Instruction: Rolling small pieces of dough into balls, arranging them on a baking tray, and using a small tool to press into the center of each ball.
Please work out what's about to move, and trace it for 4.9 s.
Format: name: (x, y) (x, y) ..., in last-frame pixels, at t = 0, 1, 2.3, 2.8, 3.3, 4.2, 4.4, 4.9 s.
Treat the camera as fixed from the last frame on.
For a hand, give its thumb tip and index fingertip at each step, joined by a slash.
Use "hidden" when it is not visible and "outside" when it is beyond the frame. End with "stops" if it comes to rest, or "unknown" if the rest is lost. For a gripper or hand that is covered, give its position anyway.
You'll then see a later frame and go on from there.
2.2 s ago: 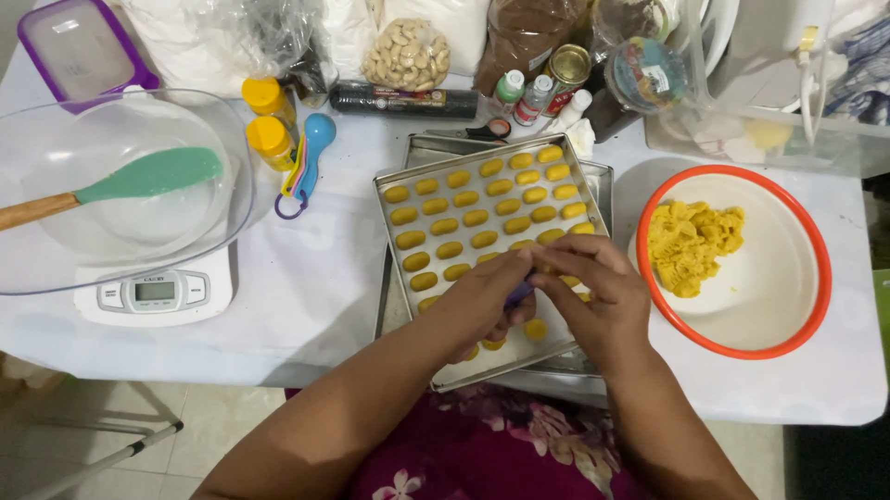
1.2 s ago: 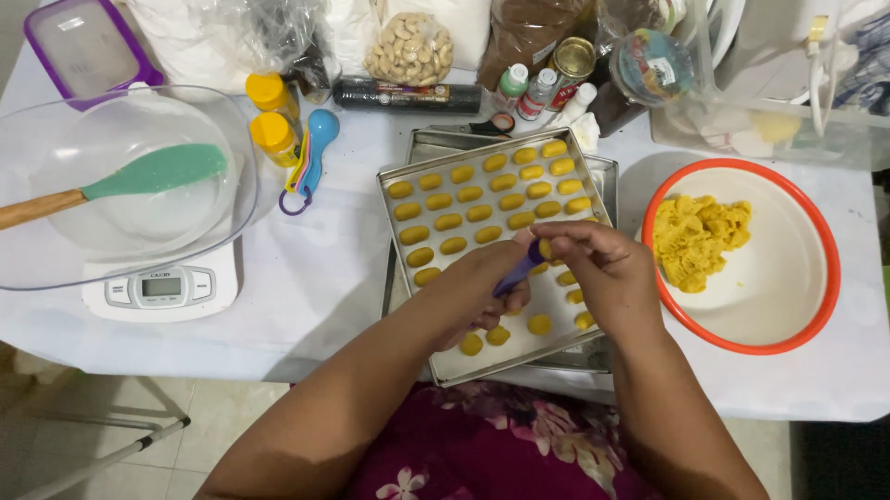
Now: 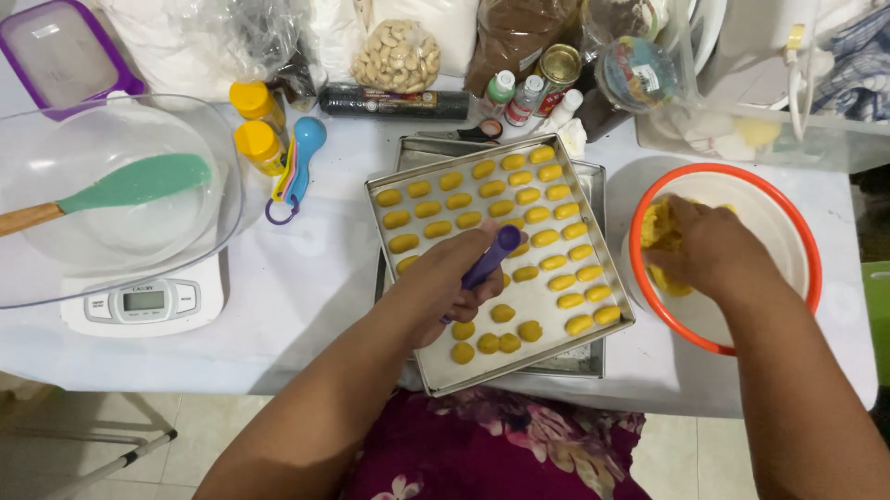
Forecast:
purple measuring spoon: (485, 265) (516, 283) hidden (524, 299) (524, 306) (513, 295) (514, 290) (451, 240)
small yellow dough piece: hidden (651, 234) hidden (557, 274) (549, 284) (542, 266) (541, 246) (493, 296)
left hand: (491, 217)/(529, 242) (527, 239)/(546, 267) (554, 266)/(565, 271) (540, 254)/(569, 289) (541, 263)/(556, 275) (525, 246)/(535, 285) (526, 245)/(531, 277) (457, 193)/(473, 222)
right hand: (648, 261)/(673, 204) (655, 261)/(642, 213) (559, 280)/(558, 260) (708, 240)/(712, 211) (553, 291)/(550, 272) (522, 280)/(531, 246) (537, 262)/(536, 249) (461, 326)/(462, 307)

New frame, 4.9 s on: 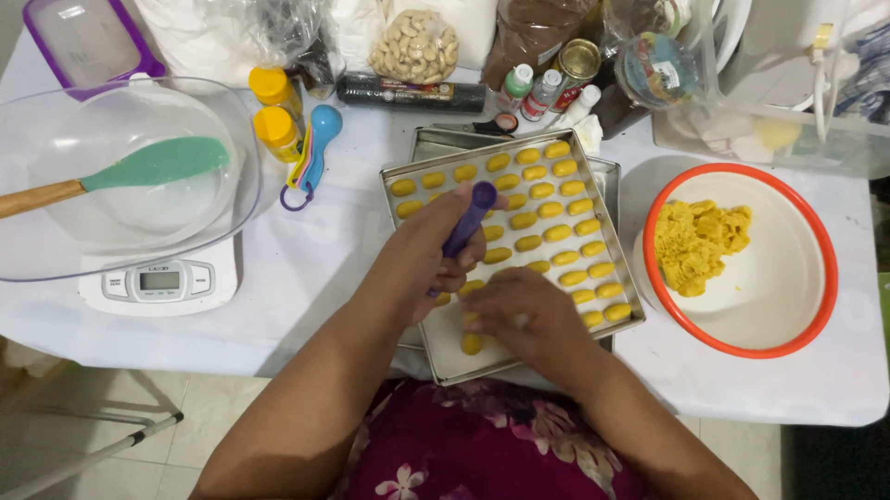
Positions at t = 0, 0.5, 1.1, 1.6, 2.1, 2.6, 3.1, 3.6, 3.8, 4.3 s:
purple measuring spoon: (463, 229) (482, 248) (509, 260) (540, 283) (539, 287) (538, 291) (537, 296) (528, 290) (537, 290) (526, 284)
small yellow dough piece: (501, 288) (453, 335) stops
small yellow dough piece: hidden hidden (678, 219) (629, 240) (596, 250) (559, 260) (567, 269) (557, 264) (557, 261) (558, 255)
left hand: (471, 181)/(486, 212) (488, 206)/(527, 228) (518, 224)/(547, 247) (552, 242)/(572, 274) (551, 254)/(561, 275) (555, 258)/(564, 278) (553, 255)/(566, 286) (543, 251)/(560, 260) (556, 256)/(570, 259) (543, 239)/(553, 268)
right hand: (469, 316)/(471, 298) (665, 219)/(663, 210) (679, 219)/(682, 212) (638, 259)/(624, 219) (560, 273)/(550, 267) (575, 266)/(580, 249) (596, 278)/(594, 234) (583, 258)/(581, 239) (563, 256)/(570, 247) (542, 264)/(544, 245)

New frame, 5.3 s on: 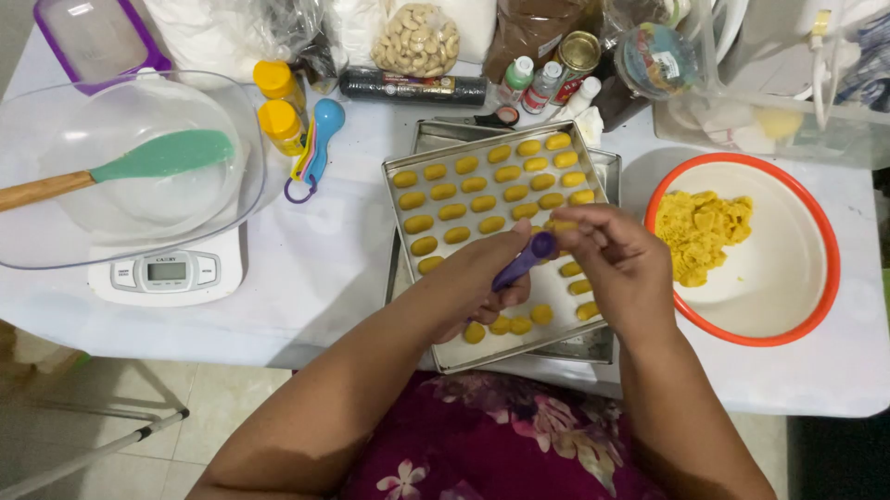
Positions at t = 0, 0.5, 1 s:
purple measuring spoon: (517, 267) (469, 229) (474, 235)
small yellow dough piece: (562, 226) (505, 294) (513, 295)
left hand: (528, 223)/(532, 258) (475, 176)/(489, 225) (480, 180)/(506, 226)
right hand: (565, 233)/(562, 211) (508, 302)/(497, 282) (524, 280)/(513, 275)

